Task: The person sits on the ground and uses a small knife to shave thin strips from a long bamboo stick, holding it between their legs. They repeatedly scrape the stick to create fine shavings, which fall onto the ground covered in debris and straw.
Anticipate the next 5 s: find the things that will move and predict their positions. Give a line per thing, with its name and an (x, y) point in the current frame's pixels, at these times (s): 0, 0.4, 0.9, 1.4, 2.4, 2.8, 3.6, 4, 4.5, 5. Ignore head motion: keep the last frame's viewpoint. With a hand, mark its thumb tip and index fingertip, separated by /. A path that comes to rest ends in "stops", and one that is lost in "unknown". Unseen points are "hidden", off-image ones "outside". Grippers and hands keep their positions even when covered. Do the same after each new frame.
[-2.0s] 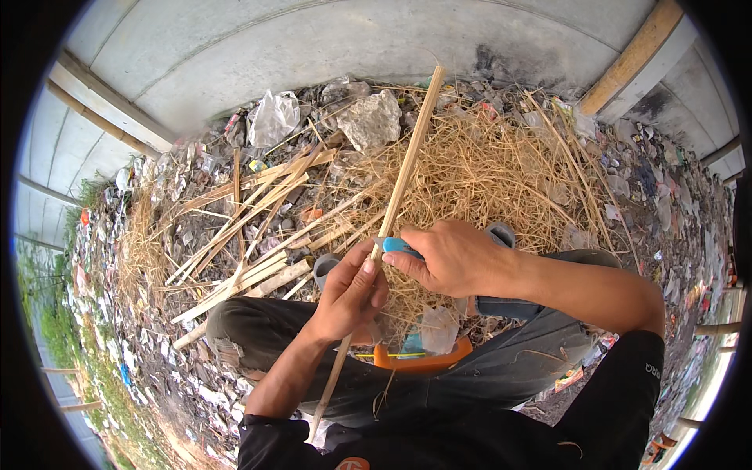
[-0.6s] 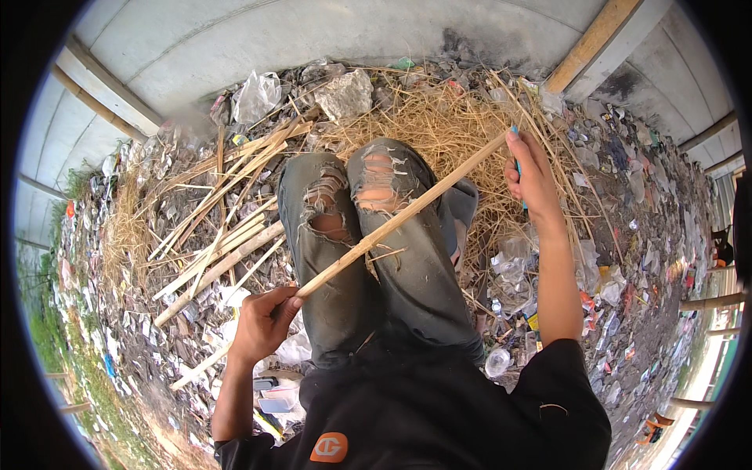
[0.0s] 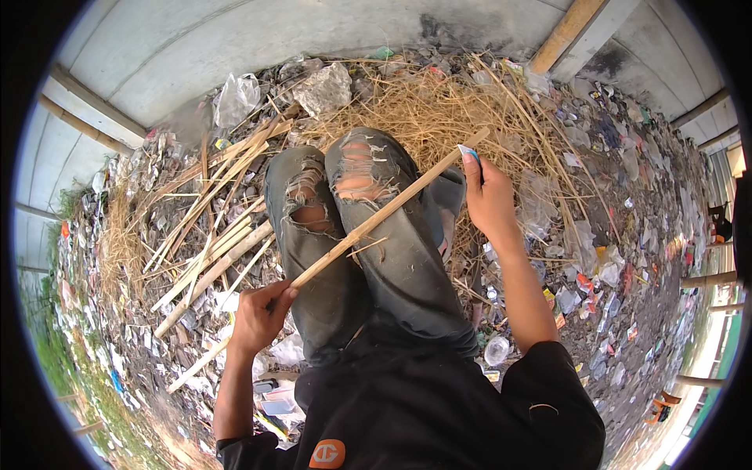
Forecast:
long bamboo stick: (333, 253) (351, 241) (354, 237) (356, 237) (358, 237) (362, 235) (361, 238) (362, 235) stops
small blue knife: (472, 159) (459, 174) (442, 194) (424, 215) (418, 206) (419, 202) (424, 215) (428, 215) (423, 192) (422, 255)
left hand: (293, 292)/(289, 285) (314, 281)/(308, 271) (325, 272)/(321, 264) (328, 266)/(326, 261) (337, 260)/(333, 256) (342, 258)/(339, 253) (343, 257)/(340, 253) (344, 254)/(341, 250) stops
right hand: (463, 159)/(465, 174) (410, 196)/(417, 216) (407, 196)/(408, 210) (416, 192)/(429, 225) (412, 195)/(422, 220) (419, 191)/(425, 222) (419, 193)/(428, 228) (424, 188)/(436, 225) (404, 200)/(421, 203) (413, 282)/(425, 277)

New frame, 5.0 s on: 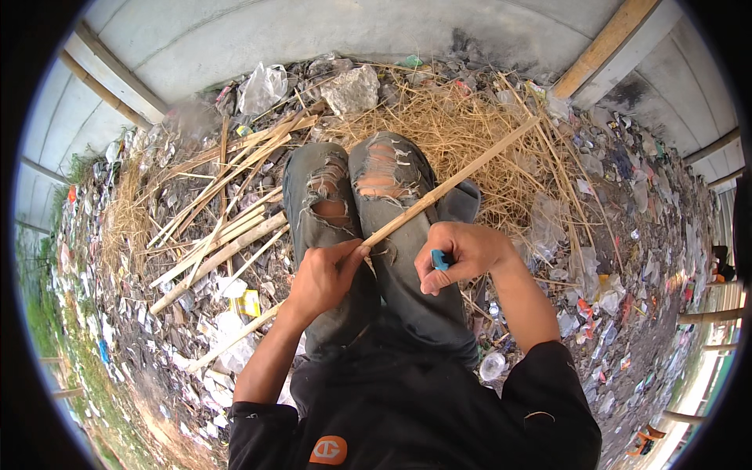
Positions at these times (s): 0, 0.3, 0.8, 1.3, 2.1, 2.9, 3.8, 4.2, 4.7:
long bamboo stick: (383, 231) (384, 231) (384, 232) (373, 244) (355, 256) (345, 255) (361, 241) (357, 247) (356, 250)
small blue knife: (439, 260) (504, 192) (441, 212) (494, 189) hidden (565, 166) (490, 147) (507, 156) (513, 157)
left hand: (364, 250)/(358, 244) (364, 249)/(360, 244) (364, 252)/(358, 246) (345, 277)/(337, 266) (323, 291)/(314, 279) (305, 291)/(300, 278) (332, 276)/(328, 262) (314, 285)/(312, 282) (314, 283)/(312, 278)
right hand: (428, 284)/(439, 281) (485, 196)/(493, 201) (436, 214)/(454, 227) (490, 189)/(492, 205) (517, 164)/(517, 188) (553, 153)/(551, 179) (481, 143)/(491, 161) (509, 157)/(512, 179) (512, 149)/(516, 171)

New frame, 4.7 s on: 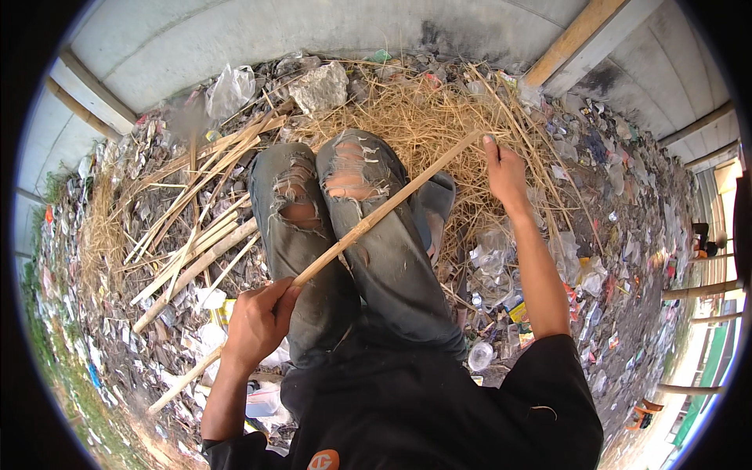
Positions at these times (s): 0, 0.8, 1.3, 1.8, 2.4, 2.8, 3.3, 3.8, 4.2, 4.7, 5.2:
long bamboo stick: (333, 251) (327, 246) (325, 244) (309, 252) (301, 252) (295, 257) (295, 248) (288, 254) (270, 258) (256, 270) (262, 260)
small blue knife: (487, 146) (496, 148) (449, 164) (467, 144) (479, 135) (484, 130) (419, 160) (447, 140) (501, 136) (497, 140) (453, 138)
left hand: (293, 289)/(290, 283) (282, 291)/(279, 279) (286, 286)/(281, 271) (269, 298)/(264, 282) (250, 306)/(247, 291) (246, 311)/(244, 296) (246, 303)/(241, 289) (241, 308)/(236, 295) (218, 309)/(215, 297) (212, 318)/(208, 307) (225, 292)/(225, 281)
right hand: (486, 138)/(490, 160) (492, 149)/(493, 174) (439, 164)/(448, 179) (452, 145)/(462, 161) (473, 132)/(480, 160) (478, 128)/(479, 156) (424, 148)/(442, 171) (436, 138)/(453, 157) (487, 121)/(492, 150) (485, 123)/(487, 156) (433, 130)/(429, 148)

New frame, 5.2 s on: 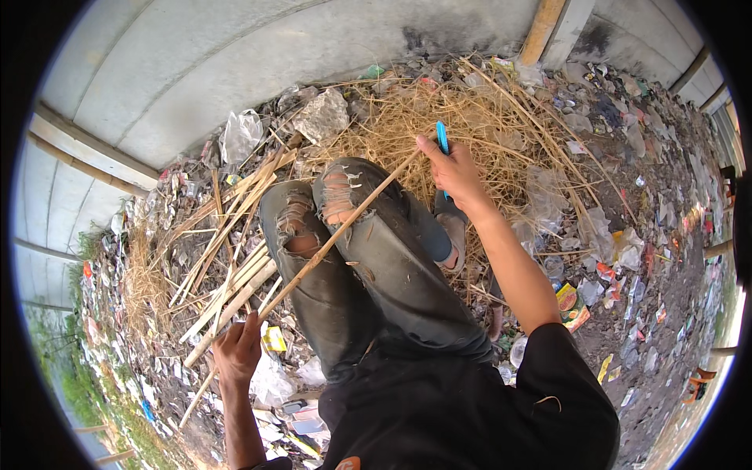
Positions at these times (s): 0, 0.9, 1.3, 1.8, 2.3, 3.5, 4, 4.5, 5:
long bamboo stick: (288, 289) (327, 271) (325, 287) (320, 286) (319, 283) (323, 268) (337, 265) (340, 267) (344, 256)
small blue knife: (443, 143) (433, 186) (440, 190) (456, 180) (476, 157) (419, 199) (432, 177) (447, 154) (424, 176)
left hand: (257, 321)/(255, 312) (286, 321)/(281, 308) (284, 334)/(277, 324) (281, 332)/(275, 322) (279, 330)/(273, 320) (290, 312)/(285, 302) (308, 313)/(300, 302) (313, 311)/(305, 300) (327, 291)/(318, 282)
right hand: (421, 140)/(423, 158) (430, 191)/(430, 210) (441, 189)/(442, 196) (449, 184)/(454, 177) (467, 159)/(473, 150) (411, 203)/(417, 191) (421, 178)/(427, 170) (431, 166)/(436, 158) (412, 178)/(417, 172)

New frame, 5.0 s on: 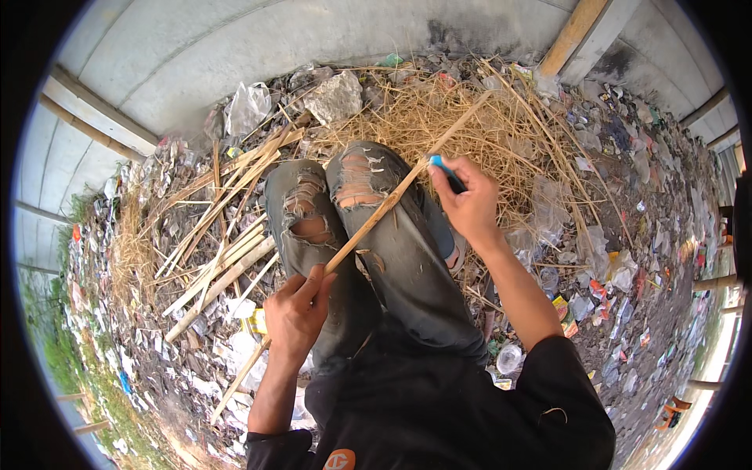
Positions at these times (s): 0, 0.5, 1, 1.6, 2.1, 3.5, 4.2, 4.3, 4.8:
small blue knife: (444, 170) (425, 199) (422, 205) (462, 201) (447, 222) (445, 170) (430, 176) (421, 192) (448, 175)
left hand: (328, 278)/(320, 267) (332, 279)/(323, 267) (331, 278)/(323, 267) (339, 275)/(329, 262) (341, 272)/(330, 259) (316, 290)/(306, 278) (339, 277)/(328, 266) (341, 275)/(330, 263) (340, 274)/(329, 260)
right hand: (432, 171)/(437, 165) (418, 205)/(422, 194) (414, 213)/(419, 201) (440, 201)/(443, 199) (420, 237)/(423, 236) (435, 168)/(441, 173) (420, 179)/(427, 180) (409, 191)/(415, 194) (431, 176)/(438, 197)

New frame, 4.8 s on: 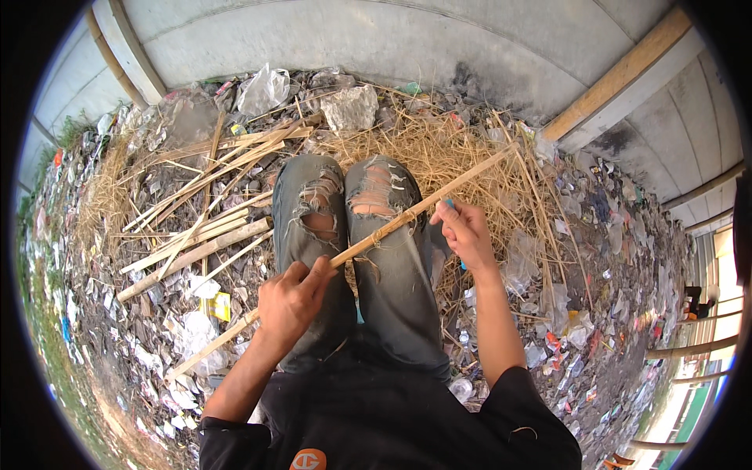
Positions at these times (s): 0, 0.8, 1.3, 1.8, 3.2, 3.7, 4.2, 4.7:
small blue knife: (452, 208) (526, 193) (442, 213) hidden (432, 245) (430, 253) (439, 226) (485, 211)
left hand: (330, 275)/(324, 259) (328, 281)/(321, 266) (329, 281)/(320, 266) (334, 279)/(322, 269) (333, 280)/(321, 274) (334, 280)/(323, 275) (336, 281)/(326, 267) (328, 280)/(319, 270)
right hand: (438, 205)/(438, 225) (518, 188)/(514, 203) (433, 212)/(440, 220) (442, 205)/(445, 221) (432, 225)/(426, 255) (424, 229)/(427, 264) (415, 230)/(438, 244) (471, 207)/(473, 221)

